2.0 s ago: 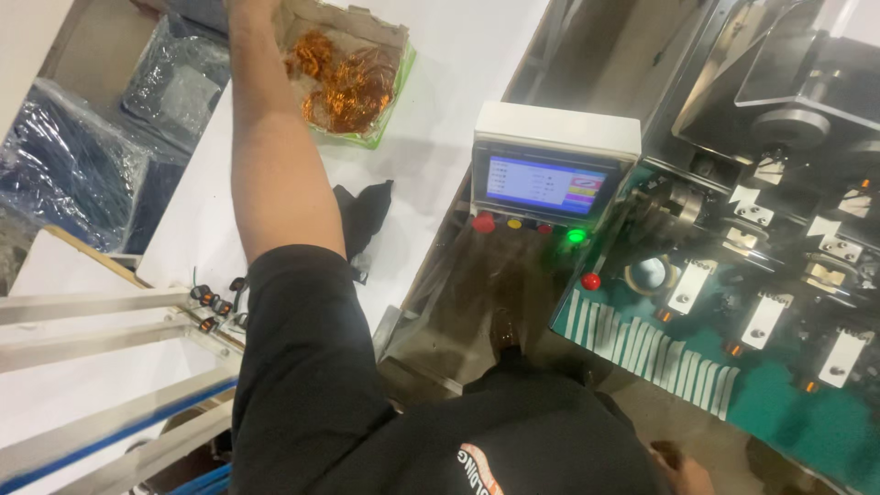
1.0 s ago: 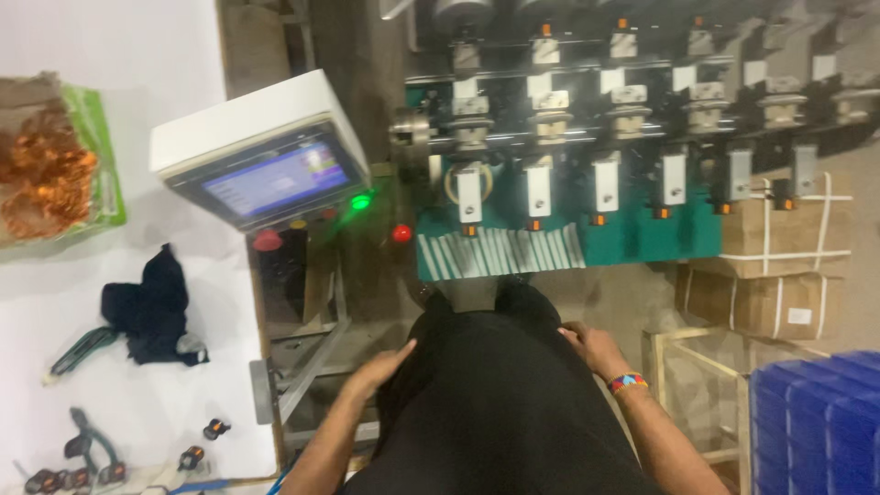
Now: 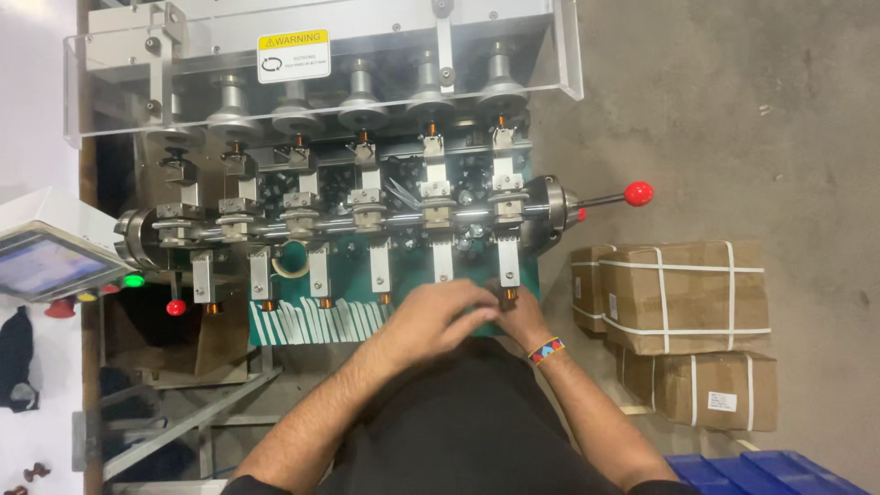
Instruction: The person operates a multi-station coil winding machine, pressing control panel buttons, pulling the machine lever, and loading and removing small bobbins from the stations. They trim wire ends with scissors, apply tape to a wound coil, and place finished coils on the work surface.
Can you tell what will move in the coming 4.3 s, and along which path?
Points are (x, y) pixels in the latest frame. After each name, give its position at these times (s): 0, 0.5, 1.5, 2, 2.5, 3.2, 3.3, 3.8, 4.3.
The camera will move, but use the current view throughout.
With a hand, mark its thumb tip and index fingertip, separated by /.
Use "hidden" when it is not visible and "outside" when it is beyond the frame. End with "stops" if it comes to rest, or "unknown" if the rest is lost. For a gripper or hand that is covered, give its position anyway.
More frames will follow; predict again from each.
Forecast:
black-handled scissors: hidden hidden (466, 364) (632, 197) (561, 192) (579, 211) (534, 201) (535, 239) (440, 200)
left hand: (488, 319)/(491, 306) (371, 378)/(375, 370) (206, 384)/(229, 374) (479, 171)/(477, 167) (488, 153)/(476, 155) (481, 162)/(472, 162) (427, 151)/(418, 160) (444, 163)/(439, 166) (362, 162)/(356, 167)
right hand: (483, 297)/(486, 285) (438, 238)/(443, 228) (473, 371)/(472, 348) (622, 215)/(641, 166) (569, 205)/(563, 166) (592, 232)/(590, 187) (542, 225)/(549, 176) (545, 251)/(534, 213) (460, 224)/(461, 177)

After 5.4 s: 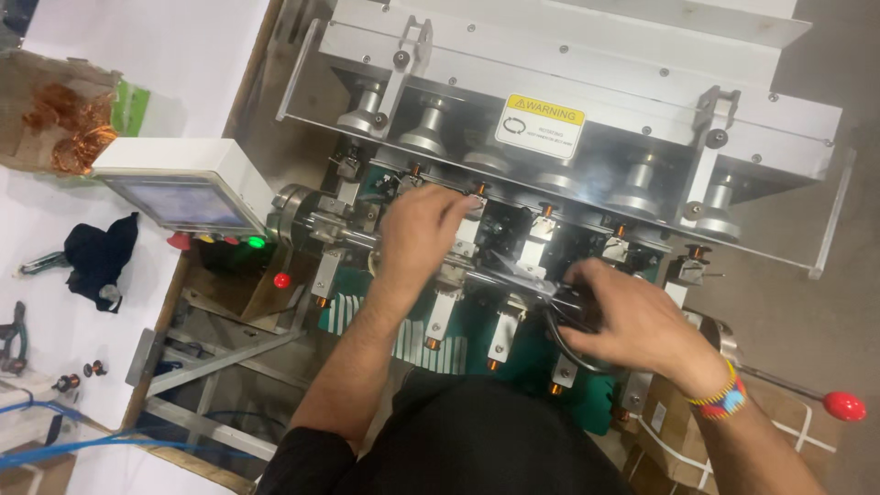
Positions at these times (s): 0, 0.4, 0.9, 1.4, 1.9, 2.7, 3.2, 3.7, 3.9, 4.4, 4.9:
black-handled scissors: (553, 300) (497, 282) (535, 337) (459, 266) (465, 349) hidden hidden hidden hidden hidden hidden
small copper coil on black bobbin: (622, 414) (622, 414) (622, 414) (622, 414) (622, 414) (622, 414) hidden hidden hidden (393, 410) (392, 420)
left hand: (482, 211)/(471, 210) (465, 210)/(457, 211) (487, 231)/(484, 226) (395, 181)/(387, 186) (400, 199)/(393, 191) (415, 217)/(410, 211) (625, 432)/(657, 419) (530, 484)/(533, 464) (503, 488)/(514, 467) (387, 416)/(404, 393) (397, 420)/(416, 402)
right hand: (562, 329)/(570, 273) (504, 302)/(511, 259) (547, 359)/(546, 311) (470, 290)/(485, 243) (479, 374)/(488, 337) (591, 320)/(619, 305) (549, 427)/(550, 415) (622, 379)/(601, 369) (612, 391)/(588, 392) (424, 406)/(403, 430) (422, 422)/(421, 423)

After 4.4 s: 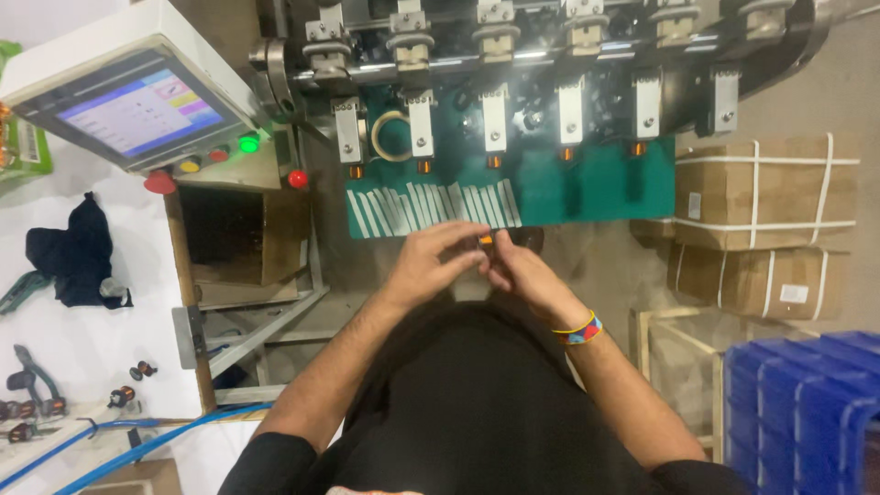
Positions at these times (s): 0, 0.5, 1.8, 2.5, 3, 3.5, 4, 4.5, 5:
small copper coil on black bobbin: (485, 241) (481, 264) (473, 240) (470, 223) (472, 232) (548, 211) (596, 202) (612, 172) hidden
white tape strip: (512, 202) (512, 202) (512, 202) (488, 241) (479, 230) hidden hidden hidden hidden
left hand: (476, 260)/(484, 230) (480, 273)/(489, 251) (476, 253)/(464, 227) (471, 236)/(479, 216) (472, 249)/(478, 208) (536, 228)/(528, 180) (591, 191)/(577, 158) (649, 116)/(609, 99) (587, 151)/(579, 158)
right hand: (504, 242)/(491, 277) (507, 260)/(505, 266) (508, 211)/(505, 204) (503, 265)/(501, 263) (503, 233)/(505, 216) (554, 213)/(550, 205) (593, 204)/(592, 201) (607, 174)/(610, 161) (613, 166)/(610, 155)

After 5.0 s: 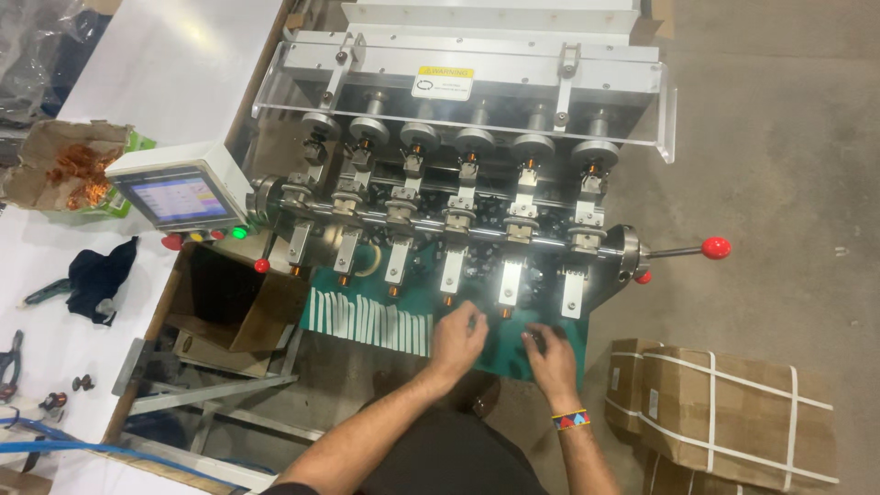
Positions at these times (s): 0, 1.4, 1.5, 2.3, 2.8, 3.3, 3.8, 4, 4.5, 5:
small copper coil on black bobbin: hidden (340, 380) (357, 352) (360, 369) (367, 339) (353, 337) (346, 361) (371, 347) (441, 363) (507, 330)
white tape strip: (419, 335) (419, 335) (419, 335) (419, 335) (398, 349) (376, 364) (367, 367) (394, 351) hidden hidden
left hand: (485, 312)/(480, 316) (361, 380)/(380, 364) (374, 371)/(390, 350) (361, 381)/(365, 365) (381, 360)/(385, 331) (362, 354)/(377, 338) (354, 359)/(375, 357) (375, 365)/(396, 332) (448, 372)/(451, 364) (461, 328)/(452, 312)
right hand: (527, 335)/(530, 326) (378, 372)/(383, 373) (381, 372)/(387, 372) (435, 321)/(437, 312) (387, 369)/(387, 352) (368, 386)/(368, 386) (375, 359)/(375, 347) (411, 357)/(417, 343) (447, 376)/(448, 360) (497, 333)/(501, 321)

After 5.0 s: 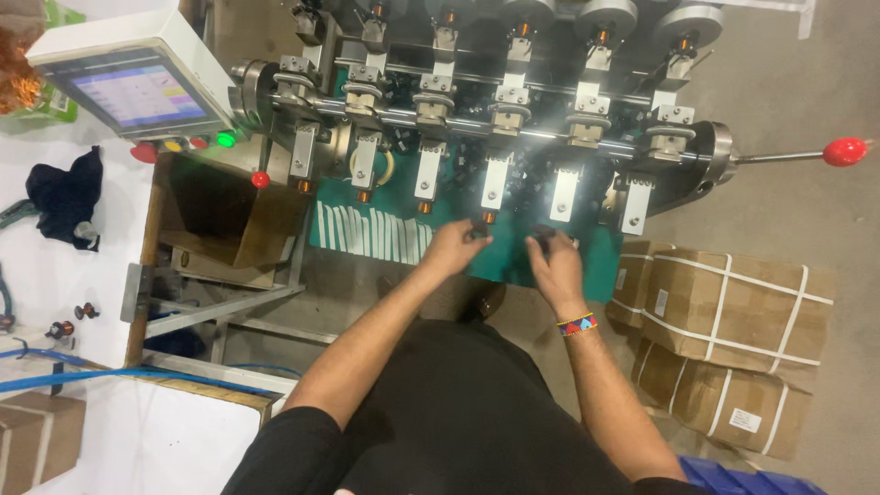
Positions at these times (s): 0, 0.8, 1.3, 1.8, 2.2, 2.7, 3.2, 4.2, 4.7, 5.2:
small copper coil on black bobbin: (490, 216) (390, 282) (370, 247) (421, 259) (469, 269) (465, 279) (385, 234) (389, 267) (440, 272) (470, 275)
white tape strip: (441, 247) (441, 247) (441, 247) (441, 247) (441, 247) (441, 247) (441, 247) (406, 296) (451, 270) hidden
left hand: (491, 239)/(479, 223) (385, 300)/(399, 272) (378, 270)/(389, 241) (421, 272)/(434, 248) (465, 278)/(475, 257) (465, 284)/(471, 261) (389, 246)/(392, 230) (393, 284)/(407, 261) (433, 267)/(454, 256) (477, 280)/(477, 257)
right hand: (528, 243)/(531, 230) (425, 262)/(419, 264) (411, 300)/(405, 306) (449, 290)/(443, 302) (486, 285)/(484, 291) (486, 275)/(483, 275) (439, 268)/(440, 260) (411, 295)/(423, 277) (466, 265)/(473, 249) (483, 277)/(481, 264)

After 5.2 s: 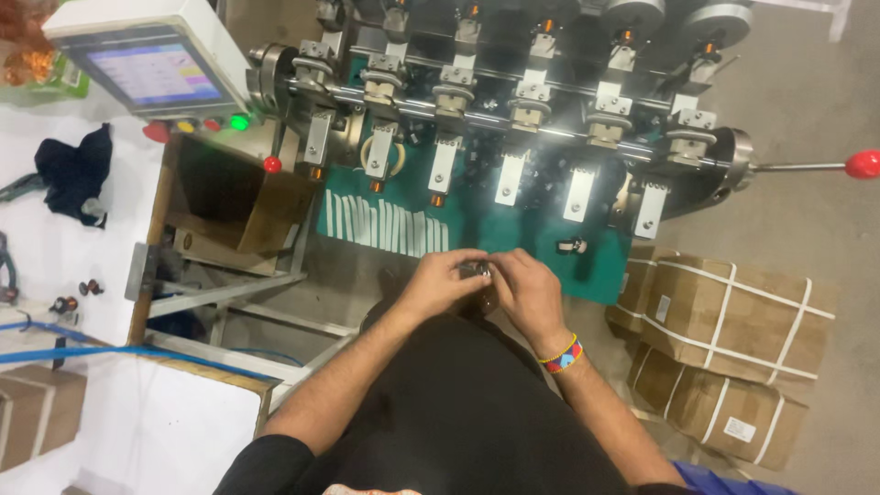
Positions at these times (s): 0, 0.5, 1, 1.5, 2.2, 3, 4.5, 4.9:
small copper coil on black bobbin: (481, 271) (542, 243) stops
small copper coil on black bobbin: (437, 199) (437, 199) (405, 252) (367, 222) (452, 258) (446, 241) (383, 253) (416, 251)
white tape strip: (445, 238) (445, 238) (445, 238) (445, 238) (445, 238) (445, 238) (445, 238) (442, 279)
left hand: (486, 277)/(487, 253) (444, 219)/(427, 198) (393, 271)/(402, 246) (396, 247)/(411, 222) (451, 269)/(462, 249) (447, 258)/(448, 228) (397, 266)/(396, 246) (427, 268)/(431, 232)
right hand: (494, 274)/(492, 260) (527, 251)/(533, 233) (438, 247)/(424, 272) (418, 273)/(404, 285) (478, 254)/(473, 264) (457, 251)/(452, 232) (441, 234)/(446, 232) (438, 259)/(440, 240)

